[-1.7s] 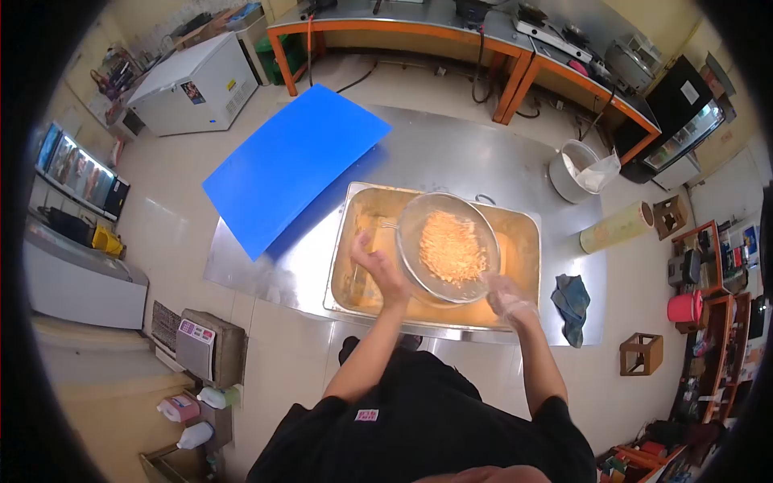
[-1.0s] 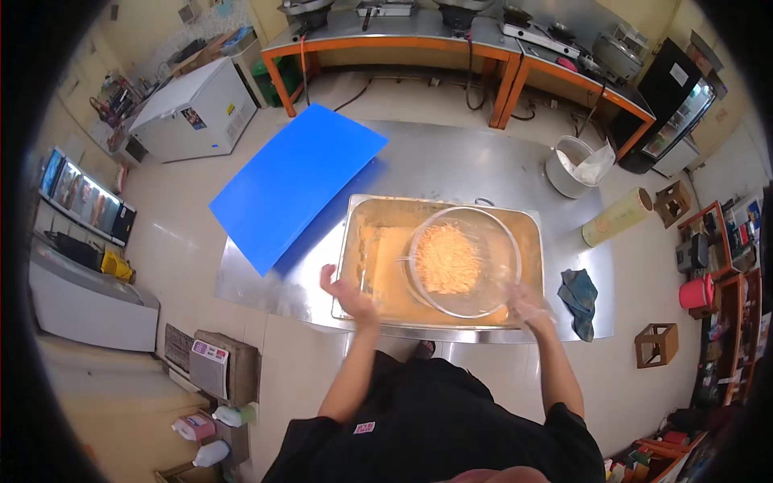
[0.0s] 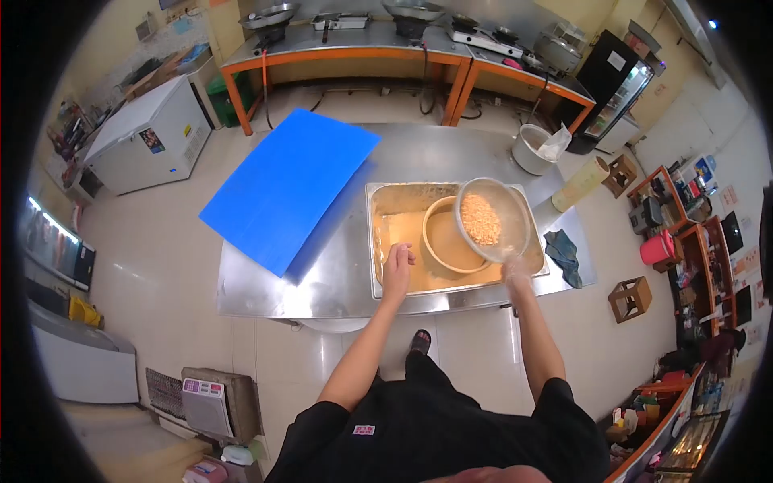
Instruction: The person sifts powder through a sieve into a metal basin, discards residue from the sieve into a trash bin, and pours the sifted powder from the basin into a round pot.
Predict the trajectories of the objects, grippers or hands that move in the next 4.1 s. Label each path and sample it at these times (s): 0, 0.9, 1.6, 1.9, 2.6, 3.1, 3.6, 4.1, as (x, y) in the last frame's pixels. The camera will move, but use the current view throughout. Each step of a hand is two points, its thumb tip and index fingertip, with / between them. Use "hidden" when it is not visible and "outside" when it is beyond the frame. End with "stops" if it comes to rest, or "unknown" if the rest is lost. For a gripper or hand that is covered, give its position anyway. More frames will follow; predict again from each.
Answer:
wire mesh strainer with handle: (493, 220) (498, 238) (485, 235) (493, 236) (476, 229) (462, 228) (328, 481) outside
left hand: (402, 246)/(411, 247) (397, 246)/(405, 244) (387, 248)/(392, 243) (387, 251)/(387, 243) (365, 294)/(373, 278) (369, 475)/(367, 481) (503, 467)/(502, 462) outside
right hand: (500, 262)/(497, 268) (522, 259)/(520, 268) (519, 241)/(514, 242) (527, 239)/(522, 243) (498, 235)/(495, 243) (501, 243)/(500, 249) (352, 458)/(364, 453) outside

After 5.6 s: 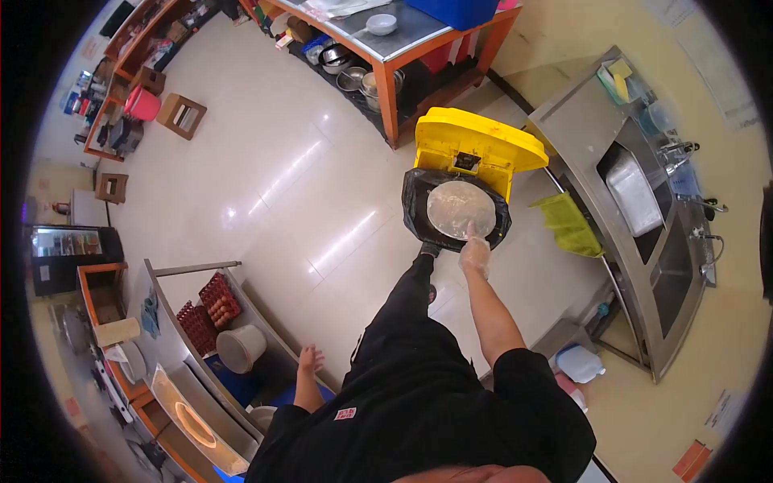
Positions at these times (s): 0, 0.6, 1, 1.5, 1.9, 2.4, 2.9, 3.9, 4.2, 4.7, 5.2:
wire mesh strainer with handle: (461, 210) (465, 218) (473, 214) (493, 204) (411, 245) (273, 302) hidden hidden hidden hidden hidden
left hand: (313, 344)/(315, 344) (316, 317)/(316, 315) (306, 333)/(307, 329) (317, 332)/(316, 327) (309, 348)/(309, 345) (290, 395)/(288, 388) (366, 444)/(372, 440) (309, 436)/(315, 435) (314, 437)/(320, 435) (265, 480)/outside (230, 472)/(227, 472)
right hand: (474, 243)/(474, 221) (479, 253)/(480, 231) (491, 247)/(486, 229) (498, 237)/(501, 221) (444, 284)/(437, 272) (305, 311)/(309, 312) (231, 359)/(232, 362) (231, 344)/(235, 345) (233, 338)/(238, 339) (149, 364)/(151, 361) (190, 440)/(189, 437)

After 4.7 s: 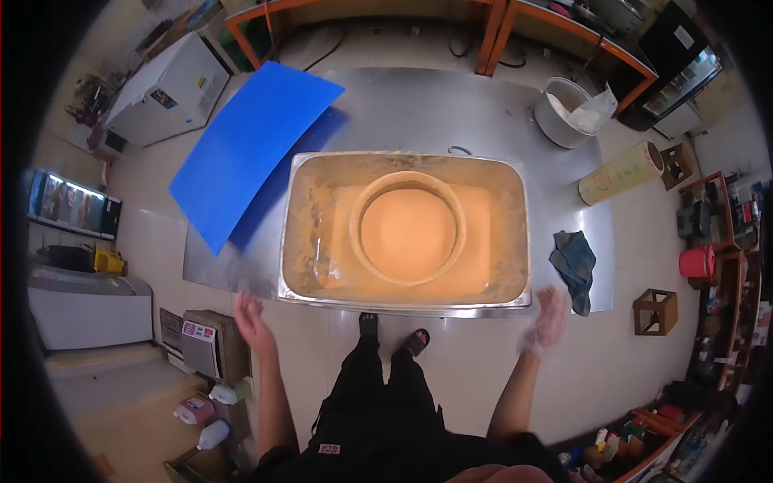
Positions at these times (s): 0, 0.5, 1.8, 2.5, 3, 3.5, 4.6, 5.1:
round metal pot: (407, 229) (398, 225) (386, 222) (392, 224) (386, 226) (391, 224) (406, 231) (375, 230)
left hand: (251, 306)/(243, 292) (287, 244)/(290, 228) (275, 241)/(280, 227) (272, 240)/(279, 226) (268, 241)/(277, 228) (267, 242)/(277, 229) (260, 243)/(271, 229) (257, 242)/(270, 229)
right hand: (548, 304)/(549, 287) (397, 175)/(405, 164) (383, 184)/(403, 175) (363, 216)/(370, 215) (364, 256)/(369, 242) (376, 276)/(374, 255) (430, 279)/(438, 250) (375, 252)/(401, 249)

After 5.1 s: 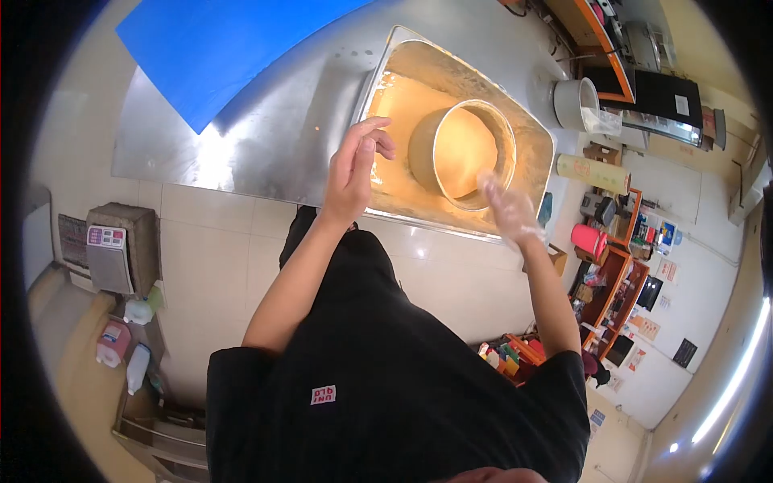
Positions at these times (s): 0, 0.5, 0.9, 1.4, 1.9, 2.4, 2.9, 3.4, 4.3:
round metal pot: (469, 155) (468, 156) (467, 158) (467, 157) (471, 154) (477, 156) (469, 154) (433, 137) (438, 145)
left hand: (371, 139)/(389, 123) (372, 138)/(390, 123) (378, 139)/(394, 125) (388, 141)/(398, 125) (380, 141)/(389, 122) (428, 151)/(415, 124) (435, 152)/(422, 125) (386, 168)/(367, 125) (385, 175)/(371, 133)
right hand: (486, 185)/(486, 182) (480, 155)/(478, 154) (481, 124)/(472, 122) (519, 165)/(544, 143) (503, 160)/(521, 129) (476, 162)/(473, 145) (523, 154)/(531, 146) (490, 141)/(504, 128) (482, 123)/(490, 112)

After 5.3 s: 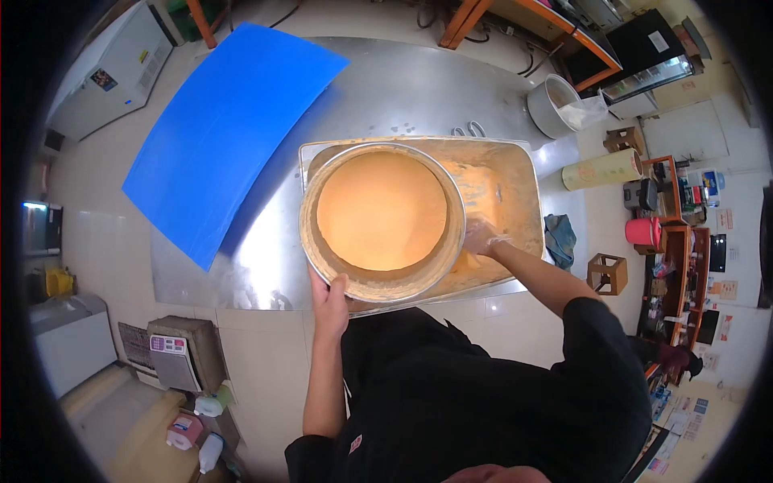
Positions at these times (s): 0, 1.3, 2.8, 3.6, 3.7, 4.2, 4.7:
round metal pot: (383, 221) (381, 245) (451, 216) (492, 208) (484, 202) (593, 195) (538, 215)
rectangular metal basin: (422, 222) (422, 222) (422, 222) (422, 222) (422, 222) (399, 229) (382, 235)
left hand: (342, 277)/(321, 245) (357, 289)/(345, 243) (338, 209)/(339, 175) (307, 215)/(290, 191) (339, 212)/(316, 187) (279, 266)/(270, 244) (256, 275)/(249, 256)
right hand: (452, 236)/(452, 227) (454, 150)/(429, 150) (493, 234)/(490, 231) (522, 235)/(518, 232) (521, 235)/(516, 233) (603, 238)/(599, 236) (550, 247)/(545, 246)

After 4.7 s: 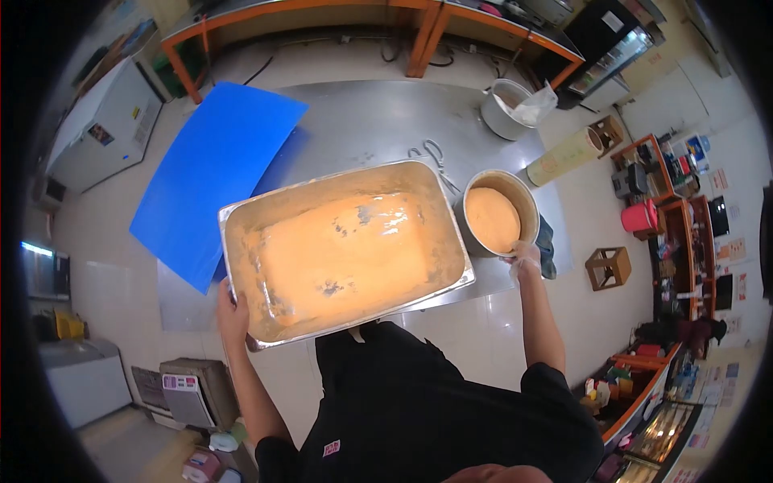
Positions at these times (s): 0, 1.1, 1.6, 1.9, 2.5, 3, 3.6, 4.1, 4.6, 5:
round metal pot: (498, 214) (488, 242) stops
rectangular metal basin: (345, 251) (345, 241) (423, 153) (424, 162) (409, 173) (422, 173) (437, 174) (438, 166) (432, 165) (428, 164)
left hand: (240, 292)/(234, 277) (231, 290)/(231, 294) (311, 260)/(324, 258) (307, 265)/(325, 265) (327, 271)/(342, 270) (334, 267)/(341, 267) (345, 257)/(346, 256) (338, 262)/(340, 263) (339, 248)/(341, 248) (330, 251)/(326, 251)
right hand: (515, 242)/(511, 242) (442, 219)/(452, 216) (504, 50)/(534, 63) (505, 72)/(529, 80) (448, 86)/(482, 96) (466, 107)/(502, 107) (491, 100)/(518, 112) (597, 200)/(565, 179) (584, 204)/(541, 178) (579, 213)/(535, 183)

